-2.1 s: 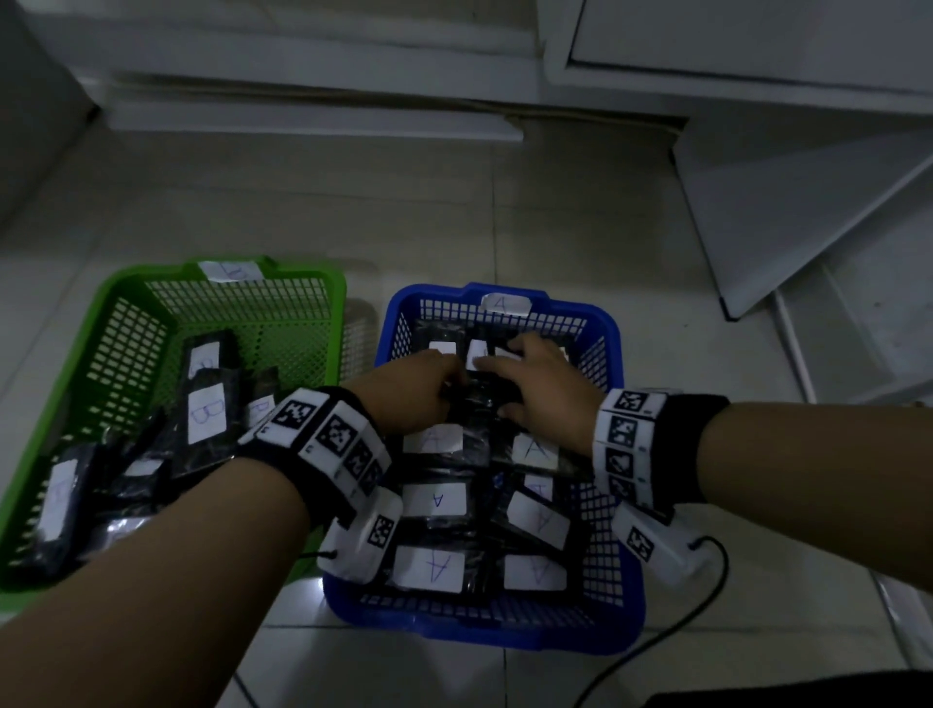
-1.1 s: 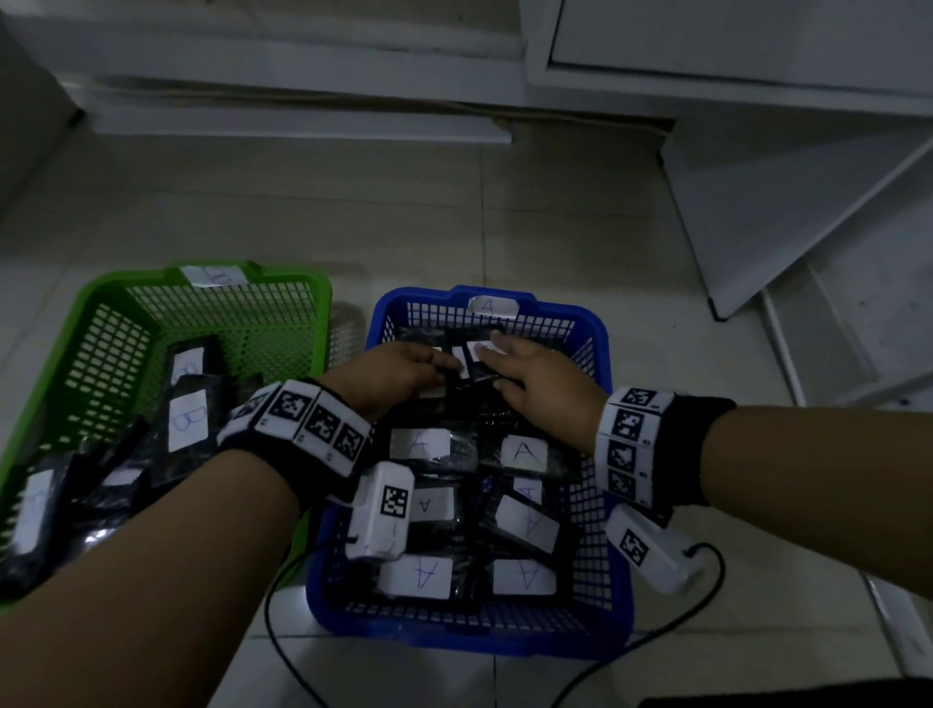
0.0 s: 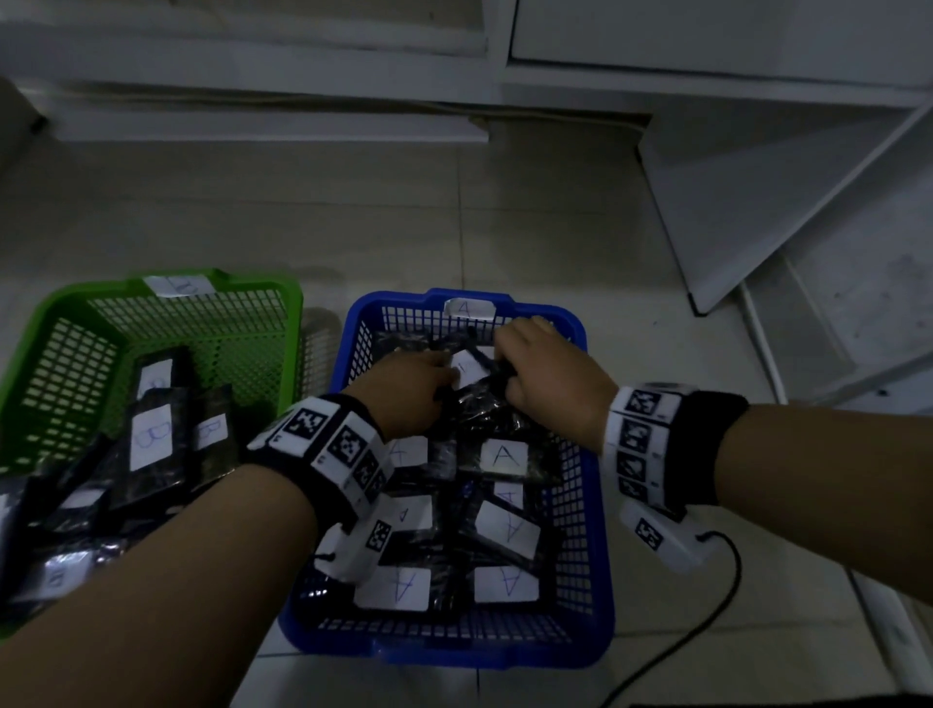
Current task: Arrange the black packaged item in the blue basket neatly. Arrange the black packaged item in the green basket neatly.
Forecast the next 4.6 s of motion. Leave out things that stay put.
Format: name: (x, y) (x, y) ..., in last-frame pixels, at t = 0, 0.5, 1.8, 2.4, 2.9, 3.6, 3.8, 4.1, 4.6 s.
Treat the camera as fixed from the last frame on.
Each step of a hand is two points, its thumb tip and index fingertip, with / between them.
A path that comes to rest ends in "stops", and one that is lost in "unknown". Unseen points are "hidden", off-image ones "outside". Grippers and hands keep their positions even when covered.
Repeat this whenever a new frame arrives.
black packet with white A label: (471, 372) (482, 382) hidden hidden (446, 366) stops
black packet with white B label: (156, 377) (156, 377) (156, 377) (127, 377) (113, 362) (25, 365) outside stops
long black packet with white B label: (152, 438) (152, 438) (152, 438) (152, 438) (152, 438) (152, 438) (180, 420) (184, 416) (162, 385)
slim dark packet with B label: (213, 431) (213, 431) (213, 431) (223, 420) (193, 343) (163, 363) (161, 372) (136, 373) (125, 370)
left hand: (448, 397)/(448, 384) (463, 428)/(487, 368) (63, 431)/(79, 396) (119, 389)/(134, 365) (115, 376)/(132, 354) (107, 395)/(136, 383) (134, 410)/(132, 409) (112, 425)/(118, 424) (111, 415)/(155, 389)
right hand: (512, 383)/(502, 360) (524, 422)/(510, 377) (172, 430)/(186, 377) (187, 395)/(196, 374) (201, 325)/(170, 303) (199, 375)/(180, 369) (203, 372)/(178, 379) (170, 383)/(159, 386) (136, 359)/(145, 367)

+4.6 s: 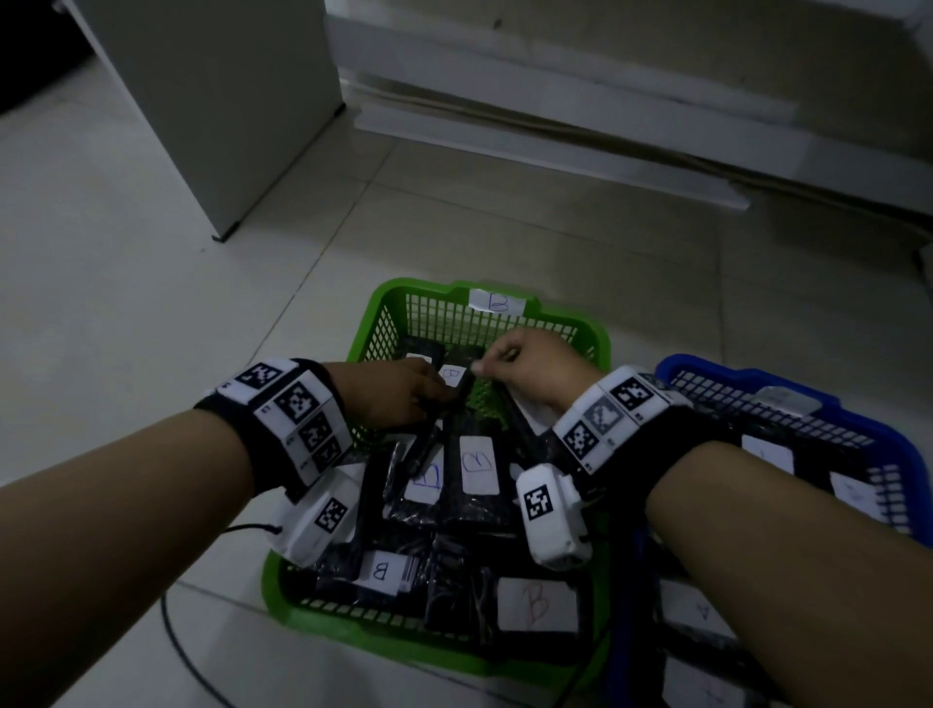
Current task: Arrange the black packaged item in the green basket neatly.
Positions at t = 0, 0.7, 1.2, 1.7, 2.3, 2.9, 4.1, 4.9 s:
long black packet with white B label: (531, 412) (502, 381) (499, 385) (485, 382) (488, 390) stops
black packet with white B label: (478, 467) (478, 467) (484, 439) (503, 420) (533, 391) (532, 411) (520, 377) (505, 371)
glossy black packet with blue B label: (426, 477) (426, 477) (426, 477) (426, 477) (425, 485) (439, 484) (455, 372) (458, 378)
narrow black packet with bold B label: hidden hidden hidden hidden hidden hidden (439, 309) (420, 343)
left hand: (428, 411)/(454, 393) (428, 402)/(450, 392) (430, 406)/(450, 377) (430, 408)/(446, 385) (450, 428)/(452, 429) (449, 430)/(435, 418) (416, 362)/(433, 328) (412, 370)/(423, 340)
right hand: (471, 368)/(480, 378) (505, 384)/(516, 353) (501, 415)/(502, 377) (445, 440)/(485, 387) (523, 389)/(530, 378) (536, 390)/(530, 385) (529, 361)/(515, 350) (509, 380)/(497, 366)

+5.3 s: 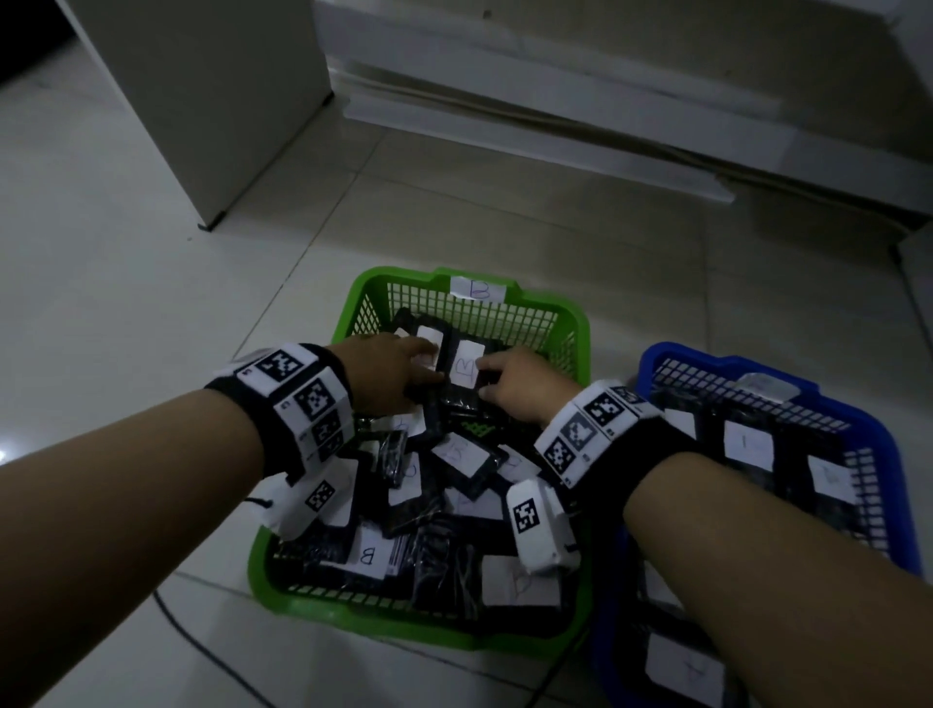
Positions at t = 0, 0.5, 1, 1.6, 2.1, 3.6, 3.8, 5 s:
glossy black packet with blue B label: (466, 365) (486, 367) stops
narrow black packet with bold B label: (429, 346) (434, 351) (447, 354) stops
black packet with white B label: (405, 422) (405, 422) (405, 422) (399, 406) (394, 368) (403, 338) stops
black packet with white B label: (461, 455) (495, 422) (524, 356) (528, 363) hidden (537, 371) stops
black packet with white B label: (518, 466) (518, 466) (518, 466) (518, 466) (492, 410) hidden hidden hidden
black packet with red B label: (520, 582) (520, 582) (520, 582) (520, 582) (520, 582) (499, 475) (466, 457) (466, 450)
left hand: (420, 397)/(449, 366) (425, 407)/(437, 350) (440, 415)/(458, 361) (422, 367)/(425, 359) (392, 321)/(395, 307) (395, 412)/(423, 386) (376, 424)/(413, 388) (441, 480)/(456, 415)
right hand: (482, 389)/(479, 369) (503, 405)/(506, 375) (533, 390)/(531, 375) (508, 408)/(511, 381) (491, 388)/(488, 379) (485, 431)/(483, 429) (455, 456)/(462, 414) (491, 517)/(509, 430)

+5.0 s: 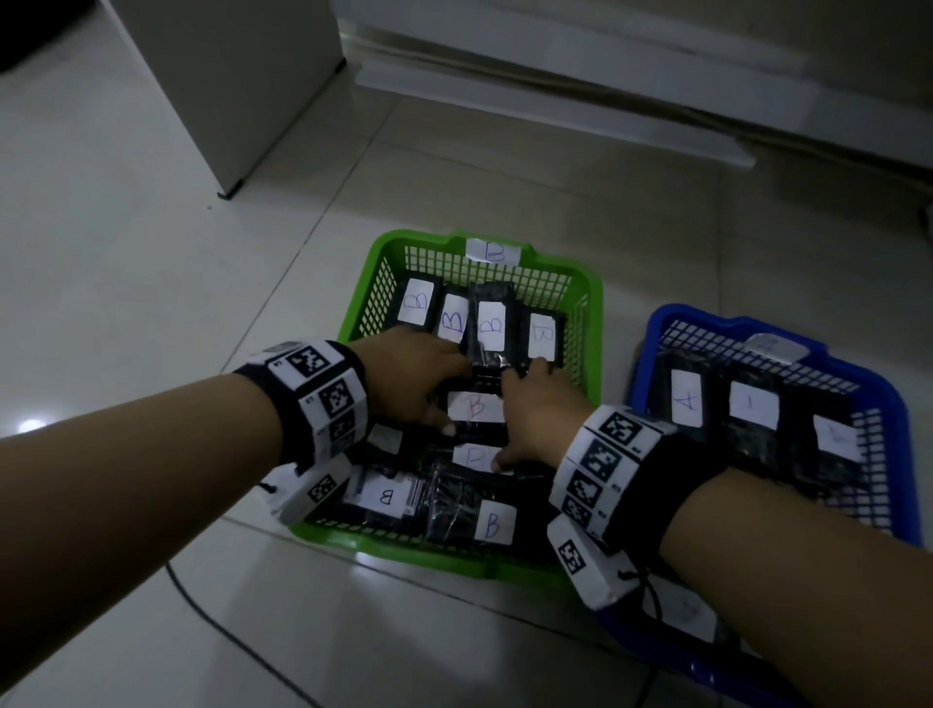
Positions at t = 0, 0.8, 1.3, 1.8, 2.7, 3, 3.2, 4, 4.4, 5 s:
black packet with red B label: (475, 407) (524, 414) (524, 414) (501, 412) hidden hidden hidden (512, 423) stops
black packet with barcode and B label: (385, 495) (385, 495) (385, 495) (385, 495) (385, 495) (385, 495) (385, 495) (385, 495) (381, 488) (372, 411)
crinkled black packet with small B label: (475, 515) (475, 515) (475, 515) (475, 515) (475, 515) (475, 515) (475, 515) (482, 522) (476, 482) (492, 426)
long black packet with faint B label: (385, 439) (385, 439) (385, 439) (385, 439) (385, 439) (385, 439) (413, 452) (413, 449) (401, 473) (383, 507)
black packet with white B label: (477, 458) (477, 458) (477, 458) (477, 458) (485, 460) (504, 439) (501, 457) hidden hidden (490, 521)
wide dark packet with B label: hidden (578, 365) (539, 352) (545, 360) stops
left hand: (452, 433)/(467, 374) (497, 404)/(506, 382) (461, 375)/(507, 341) (392, 392)/(430, 362) (408, 387)/(430, 376) (439, 448)/(418, 417) (411, 479)/(414, 431) (415, 452)/(420, 441) (388, 501)/(400, 461) (384, 429)/(392, 397)
right hand: (499, 469)/(517, 389) (567, 339)/(579, 318) (521, 388)/(523, 324) (512, 431)/(512, 438) (480, 469)/(501, 449) (499, 434)/(494, 406) (501, 444)/(491, 416) (470, 504)/(473, 465) (483, 503)/(483, 460) (486, 452)/(492, 427)

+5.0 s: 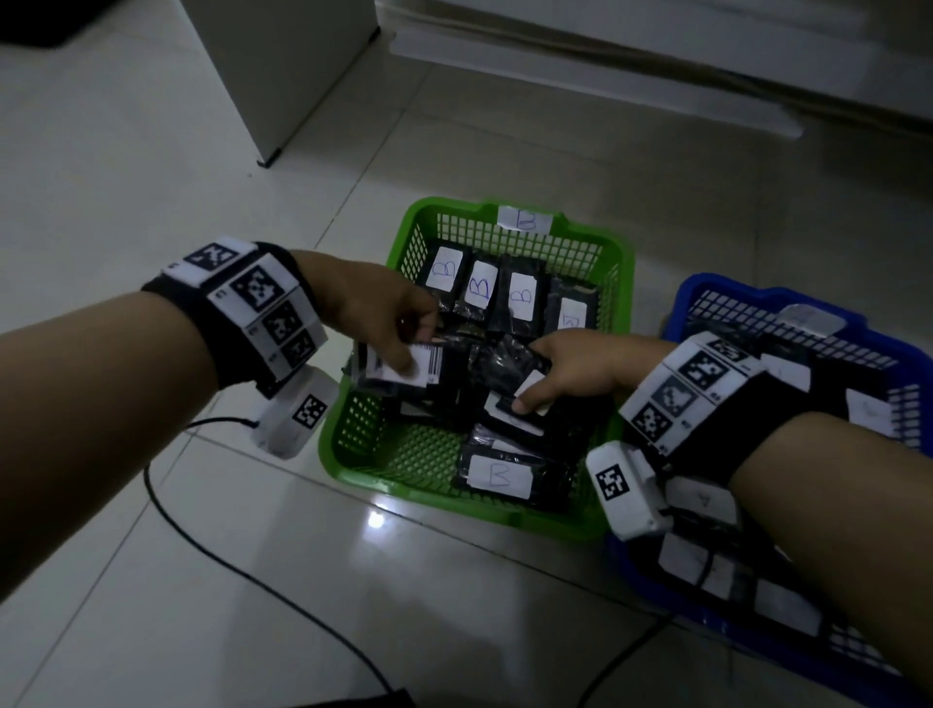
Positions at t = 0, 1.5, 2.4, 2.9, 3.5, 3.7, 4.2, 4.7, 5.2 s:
black packet with barcode and B label: (404, 365) (409, 396) (437, 335) (465, 368) (455, 353) (444, 351) stops
crinkled black packet with small B label: (519, 377) (510, 406) (505, 345) (515, 407) (526, 289) (523, 295) (482, 281) (474, 284) (473, 287)
left hand: (415, 381)/(423, 351) (417, 394)/(429, 371) (445, 374)/(448, 316) (463, 393)/(495, 368) (451, 350)/(465, 333) (447, 342)/(461, 320) (429, 322)/(445, 286) (445, 363)/(478, 319) (443, 404)/(484, 399)
right hand: (511, 409)/(517, 387) (508, 442)/(509, 419) (506, 374)/(505, 360) (516, 424)/(504, 382) (532, 301)/(533, 264) (533, 323)/(521, 298) (497, 313)/(477, 301) (535, 444)/(545, 409) (532, 397)/(537, 377)

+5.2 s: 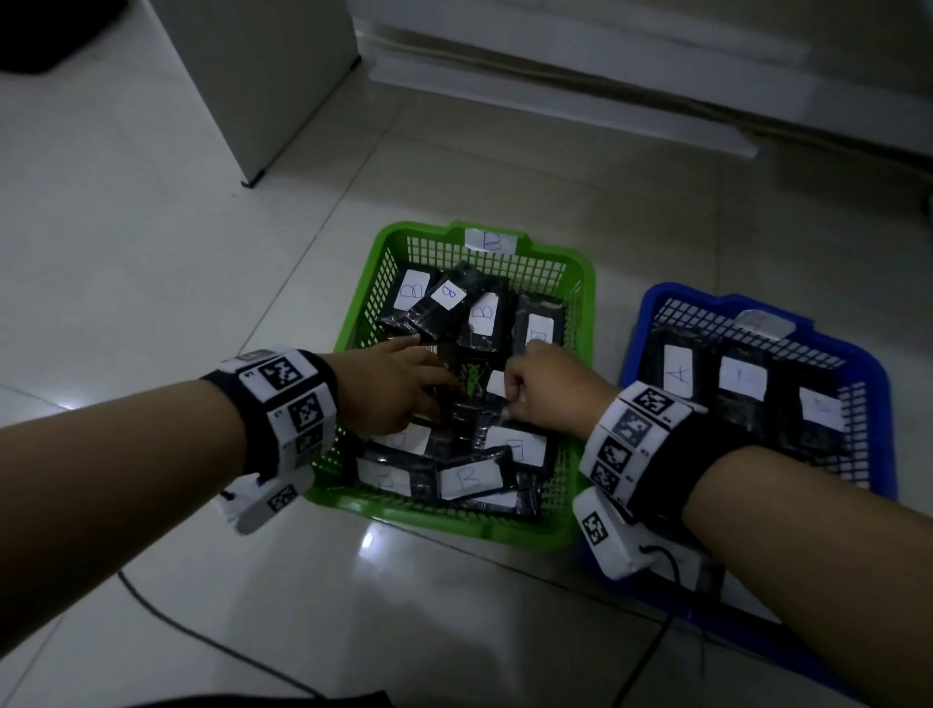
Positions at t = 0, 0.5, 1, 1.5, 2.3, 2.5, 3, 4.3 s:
crinkled black packet with small B label: (448, 298) (453, 295) (464, 287) (490, 308) stops
black packet with white B label: (515, 447) (515, 447) (515, 447) (515, 447) (515, 447) (509, 448) (495, 451) (491, 453)
left hand: (421, 411)/(461, 405) (439, 368)/(452, 330) (447, 318)/(461, 309) (468, 339)/(483, 332) (435, 357)/(445, 340) (425, 414)/(446, 421) (421, 466)/(465, 454) (429, 467)/(456, 465)
right hand: (506, 402)/(512, 383) (488, 344)/(484, 319) (479, 324)/(469, 303) (503, 345)/(498, 323) (521, 365)/(513, 347) (485, 477)/(473, 454) (505, 485)/(476, 448) (503, 490)/(461, 489)

